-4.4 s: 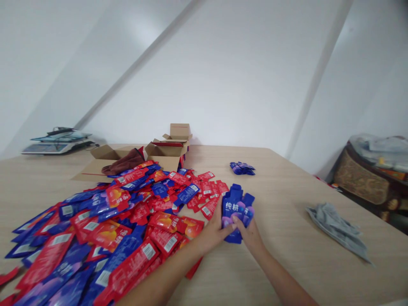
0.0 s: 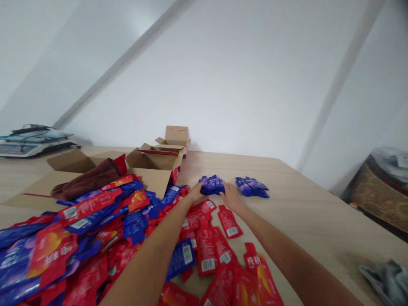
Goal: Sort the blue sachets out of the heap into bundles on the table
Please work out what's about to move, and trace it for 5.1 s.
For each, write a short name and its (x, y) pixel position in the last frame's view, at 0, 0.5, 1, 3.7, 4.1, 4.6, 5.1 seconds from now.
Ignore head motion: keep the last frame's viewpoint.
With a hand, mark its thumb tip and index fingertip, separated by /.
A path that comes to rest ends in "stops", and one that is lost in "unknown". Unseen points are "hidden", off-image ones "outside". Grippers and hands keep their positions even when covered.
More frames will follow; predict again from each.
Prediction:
left hand: (205, 197)/(208, 184) (199, 211)/(205, 199) (123, 251)/(140, 223) (206, 182)/(202, 182) (205, 194)/(205, 183) (207, 198)/(204, 182) (209, 197)/(203, 181)
right hand: (221, 192)/(224, 182) (227, 231)/(222, 214) outside/(222, 281) (221, 183)/(218, 184) (220, 186)/(219, 185) (225, 188)/(224, 187) (228, 195)/(226, 188)

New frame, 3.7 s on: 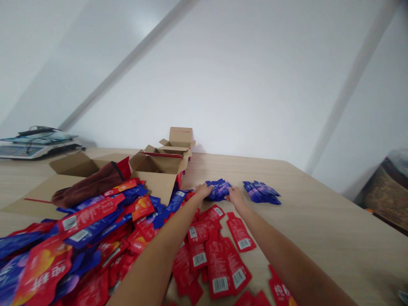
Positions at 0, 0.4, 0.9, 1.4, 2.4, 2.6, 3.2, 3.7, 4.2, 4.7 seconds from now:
heap of red and blue sachets: (115, 247) (115, 247) (115, 247) (115, 247) (115, 247) (115, 247) (115, 247) (115, 247) (125, 266) (126, 255)
left hand: (213, 186)/(208, 186) (212, 199)/(212, 187) (215, 204)/(210, 186) (217, 203)/(210, 185) (216, 196)/(211, 182) (217, 198)/(209, 181) (218, 258)/(217, 236) outside unknown
right hand: (229, 188)/(226, 189) (228, 191)/(227, 189) (233, 193)/(232, 192) (236, 201)/(234, 193) (229, 195)/(233, 188) unknown

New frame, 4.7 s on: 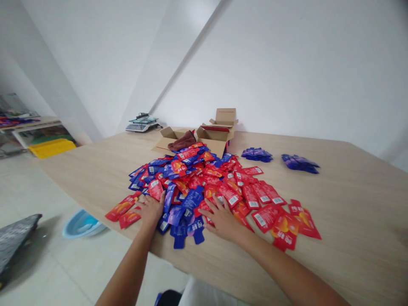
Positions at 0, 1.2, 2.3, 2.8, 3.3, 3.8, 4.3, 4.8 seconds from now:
bundle of blue sachets: hidden hidden (244, 199) (238, 195) (239, 200) (235, 200) stops
heap of red and blue sachets: (193, 185) (199, 183) (195, 177) stops
blue sachet: hidden (254, 205) (267, 203) (264, 203) (268, 189) hidden hidden hidden
blue sachet: hidden hidden (247, 239) (247, 239) (247, 239) (247, 239) (255, 222) hidden
left hand: (164, 193)/(147, 195) (219, 195)/(202, 189) (248, 189)/(254, 192) (236, 187)/(244, 189) (238, 190)/(245, 190) (235, 186)/(240, 187) (228, 180)/(236, 184) (233, 188)/(238, 185)
right hand: (204, 226)/(200, 210) (247, 235)/(239, 218) (270, 198)/(266, 199) (278, 193)/(276, 198) (277, 175)/(277, 184) (244, 188)/(241, 192) (255, 221)/(255, 205) (253, 201)/(250, 194)

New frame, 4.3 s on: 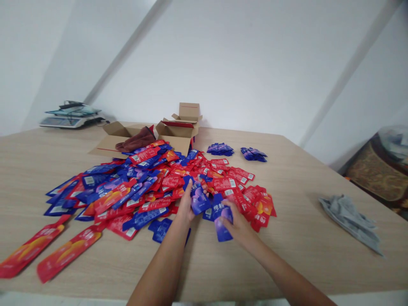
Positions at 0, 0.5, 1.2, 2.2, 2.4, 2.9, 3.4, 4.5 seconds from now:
bundle of blue sachets: (199, 198) (201, 199) (196, 199) (205, 206) (195, 196) (192, 197) (206, 202) (204, 193)
blue sachet: hidden (218, 216) (227, 192) hidden hidden hidden hidden hidden
left hand: (194, 181)/(202, 183) (200, 188)/(204, 185) (195, 188)/(198, 183) unknown
right hand: (222, 218)/(221, 202) (219, 199)/(216, 192) (235, 192)/(232, 195) (209, 187)/(204, 184) (224, 188)/(218, 187) (222, 199)/(216, 190) (215, 197)/(206, 194) (207, 171)/(206, 178)

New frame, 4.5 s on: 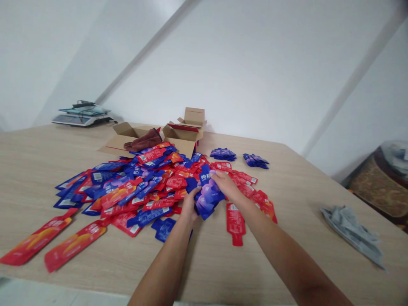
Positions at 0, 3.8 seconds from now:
bundle of blue sachets: (208, 196) (214, 212)
left hand: (201, 187)/(202, 186) (206, 196)/(209, 194)
right hand: (211, 174)/(210, 181) (206, 190)/(203, 185)

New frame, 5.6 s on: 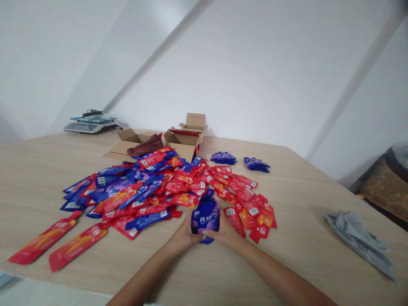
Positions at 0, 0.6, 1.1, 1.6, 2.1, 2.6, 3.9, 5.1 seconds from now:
bundle of blue sachets: (205, 218) (209, 215) (209, 221) (208, 215) (209, 210) (215, 207) (271, 191) (269, 190)
left hand: (204, 237)/(201, 208) (208, 233)/(203, 208) (207, 241)/(207, 208) (210, 236)/(206, 203) (214, 229)/(207, 199) (206, 197)/(211, 201) (254, 178)/(252, 178) unknown
right hand: (204, 232)/(213, 201) (206, 228)/(219, 199) (205, 235)/(214, 203) (204, 229)/(214, 202) (207, 218)/(214, 199) (215, 204)/(211, 203) (275, 185)/(267, 183) (272, 184)/(267, 185)

